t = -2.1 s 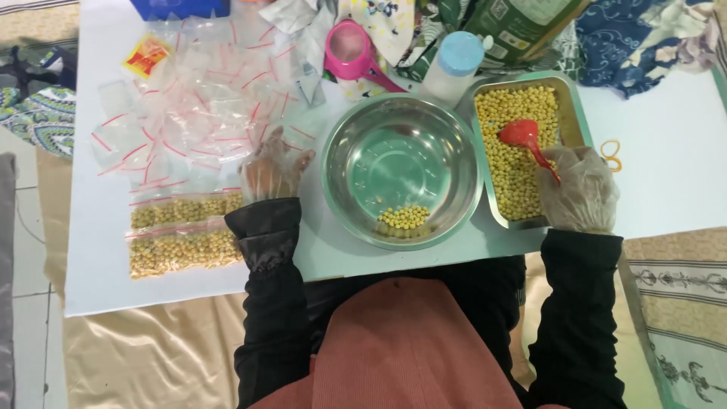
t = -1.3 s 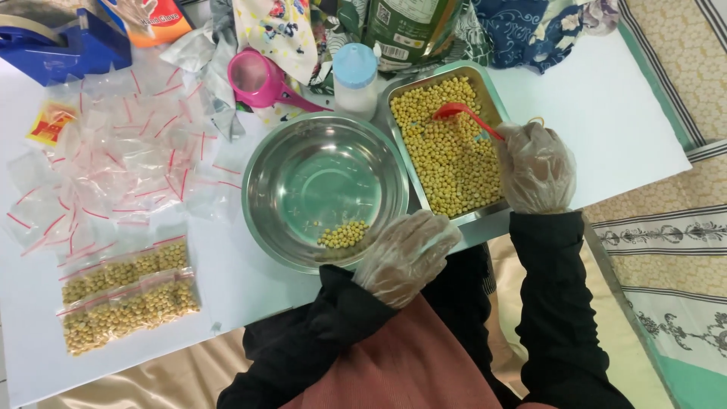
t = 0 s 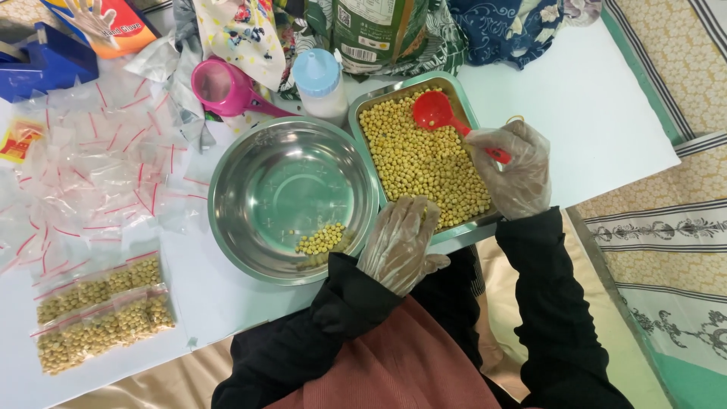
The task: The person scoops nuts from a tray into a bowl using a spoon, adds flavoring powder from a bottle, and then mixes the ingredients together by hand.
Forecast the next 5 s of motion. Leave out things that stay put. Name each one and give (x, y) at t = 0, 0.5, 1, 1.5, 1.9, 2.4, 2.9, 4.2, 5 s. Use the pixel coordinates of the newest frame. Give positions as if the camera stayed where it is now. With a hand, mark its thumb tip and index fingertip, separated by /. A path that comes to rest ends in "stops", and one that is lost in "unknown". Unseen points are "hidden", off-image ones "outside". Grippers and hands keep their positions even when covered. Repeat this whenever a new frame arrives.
red plastic spoon: (453, 122) (458, 117) (455, 178) (454, 170) (441, 162) (336, 179) (469, 159) (410, 172) (452, 115)
left hand: (454, 264)/(435, 208) (453, 218)/(412, 168) (454, 188)/(415, 151) (409, 216)/(359, 168) (357, 206)/(330, 161) (290, 223)/(269, 184) (393, 214)/(401, 193) (268, 227)/(278, 191) (425, 216)/(407, 184)
right hand: (471, 143)/(465, 134) (459, 169)/(453, 153) (469, 191)/(458, 186) (498, 173)/(482, 173) (491, 168)/(474, 167) (370, 239)/(352, 231) (468, 219)/(467, 212) (464, 180)/(447, 185) (453, 166)/(450, 164)

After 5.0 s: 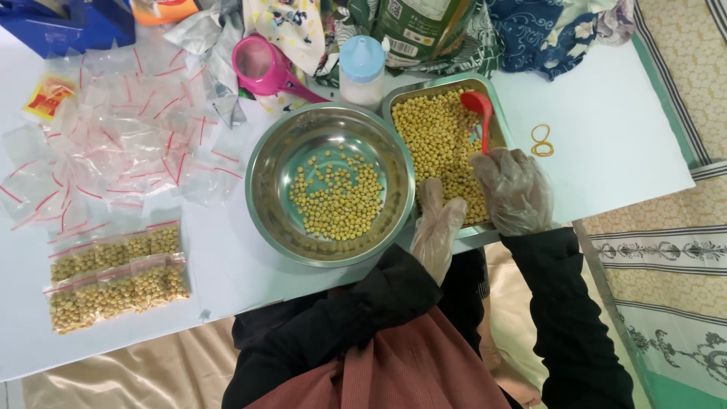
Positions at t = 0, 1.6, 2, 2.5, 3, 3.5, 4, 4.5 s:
red plastic spoon: (485, 116) (399, 161) (448, 123) (492, 171) (489, 186) (485, 168) (375, 168) (482, 115)
left hand: (452, 210)/(433, 179) (422, 212)/(433, 190) (411, 216)/(422, 189) (451, 188)/(433, 177) (413, 194)/(433, 179) (440, 194)/(429, 178) (425, 194)/(448, 180) (424, 191)/(455, 177)
right hand: (480, 166)/(478, 164) (438, 187)/(426, 191) (456, 180)/(451, 169) (496, 222)/(490, 217) (539, 197)/(519, 198) (545, 173)/(527, 180) (407, 213)/(401, 205) (479, 164)/(481, 159)

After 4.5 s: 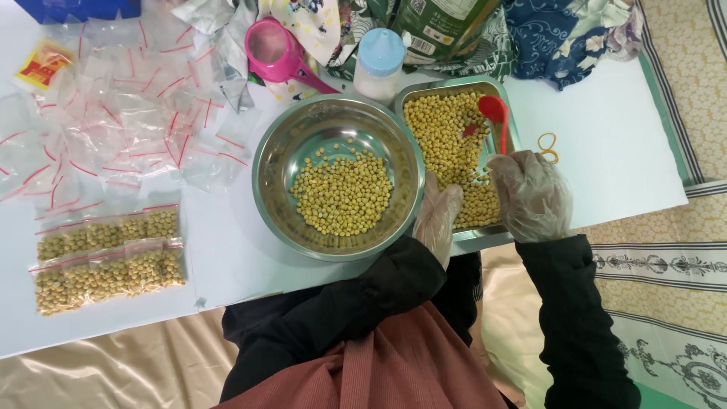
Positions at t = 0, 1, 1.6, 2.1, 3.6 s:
red plastic spoon: (502, 122) (500, 161) (491, 185) (472, 163) (504, 124)
left hand: (435, 193)/(467, 181) (419, 183)/(443, 173) (419, 189)/(443, 179) (410, 184)/(443, 179) (411, 208)/(431, 193)
right hand: (495, 170)/(497, 165) (496, 213)/(494, 201) (546, 196)/(526, 194) (542, 182)/(516, 185) (514, 177)/(507, 162)

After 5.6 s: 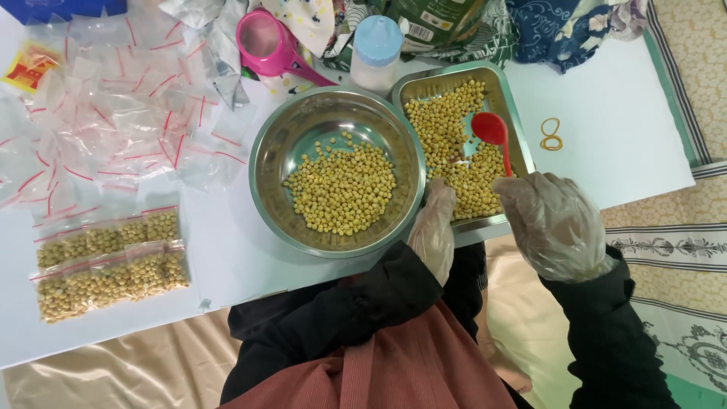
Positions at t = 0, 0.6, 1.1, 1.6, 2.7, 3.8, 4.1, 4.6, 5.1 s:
red plastic spoon: (501, 141) (522, 189) (510, 189) (516, 165) (494, 150) (469, 155) (385, 200) (331, 185) (372, 149)
left hand: (444, 196)/(436, 183) (454, 178)/(442, 186) (459, 169)/(453, 160) (446, 200)/(441, 183) (427, 181)/(456, 169) (286, 184)/(291, 154) (271, 236)/(247, 180) (284, 237)/(259, 196) (284, 238)/(259, 198)
right hand: (509, 197)/(501, 181) (525, 241)/(515, 236) (559, 200)/(533, 206) (576, 177)/(555, 188) (500, 200)/(491, 195) (503, 189)/(482, 191) (433, 262)/(413, 245) (384, 225)/(360, 203) (391, 208)/(381, 191)

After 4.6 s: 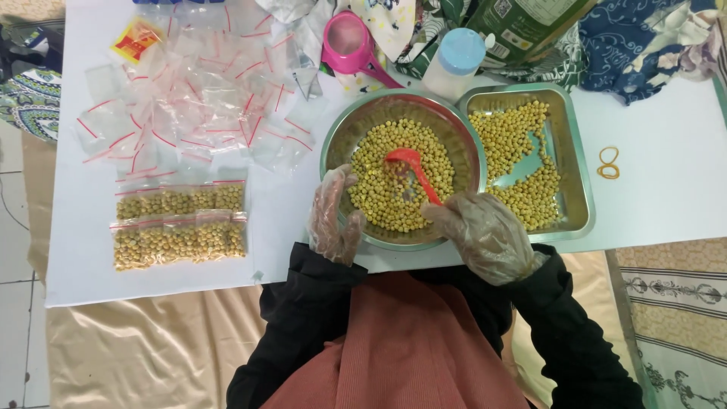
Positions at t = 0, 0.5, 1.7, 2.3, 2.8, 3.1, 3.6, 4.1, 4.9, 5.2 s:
red plastic spoon: (417, 169) (451, 143) (522, 169) stops
white powder bottle with blue cap: (454, 65) (454, 65) (454, 65) (453, 66) (388, 141) (363, 136) (360, 138) (359, 128) (367, 126) (372, 125)
left hand: (357, 215)/(340, 173) (359, 215)/(343, 175) (365, 212)/(346, 176) (359, 217)/(336, 174) (343, 131)/(400, 127) (356, 142)/(367, 121) (381, 147)/(331, 112) (393, 155)/(324, 97) (391, 158)/(331, 87) (402, 164)/(333, 88)
right hand: (452, 215)/(434, 193) (453, 204)/(447, 186) (492, 132)/(516, 96) (429, 84)/(466, 35) (375, 184)/(390, 116) (404, 186)/(411, 122) (399, 202)/(394, 189) (392, 174)/(386, 165) (409, 211)/(395, 205) (386, 199)/(381, 159)

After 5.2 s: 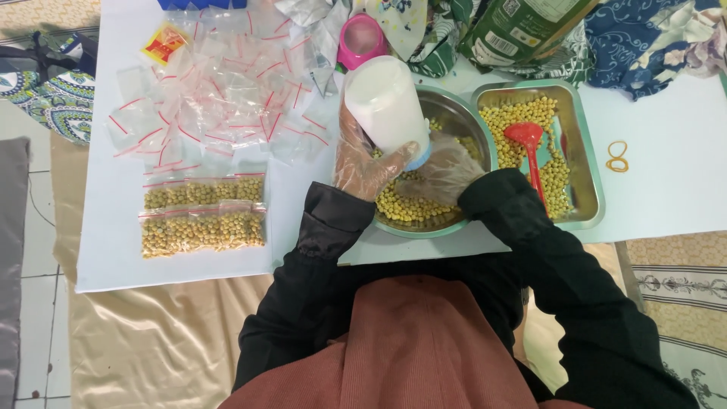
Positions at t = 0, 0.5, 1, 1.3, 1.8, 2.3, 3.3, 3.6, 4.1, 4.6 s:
white powder bottle with blue cap: (389, 112) (393, 116) (389, 114) (388, 111) (378, 112) (386, 115) (405, 134) (448, 109) (415, 122) (449, 114)
left hand: (417, 148)/(353, 77) (425, 157)/(362, 75) (421, 157)/(354, 76) (421, 158)/(353, 73) (414, 156)/(343, 78) (416, 157)/(350, 81) (419, 183)/(382, 91) (427, 149)/(409, 81) (362, 139)/(351, 98) (375, 149)/(366, 110)
right hand: (399, 189)/(395, 150) (437, 185)/(430, 157) (413, 192)/(396, 172) (402, 176)/(388, 147) (440, 199)/(429, 154) (428, 200)/(420, 166) (389, 185)/(410, 102) (400, 151)/(435, 81) (384, 170)/(408, 92) (429, 169)/(447, 87)

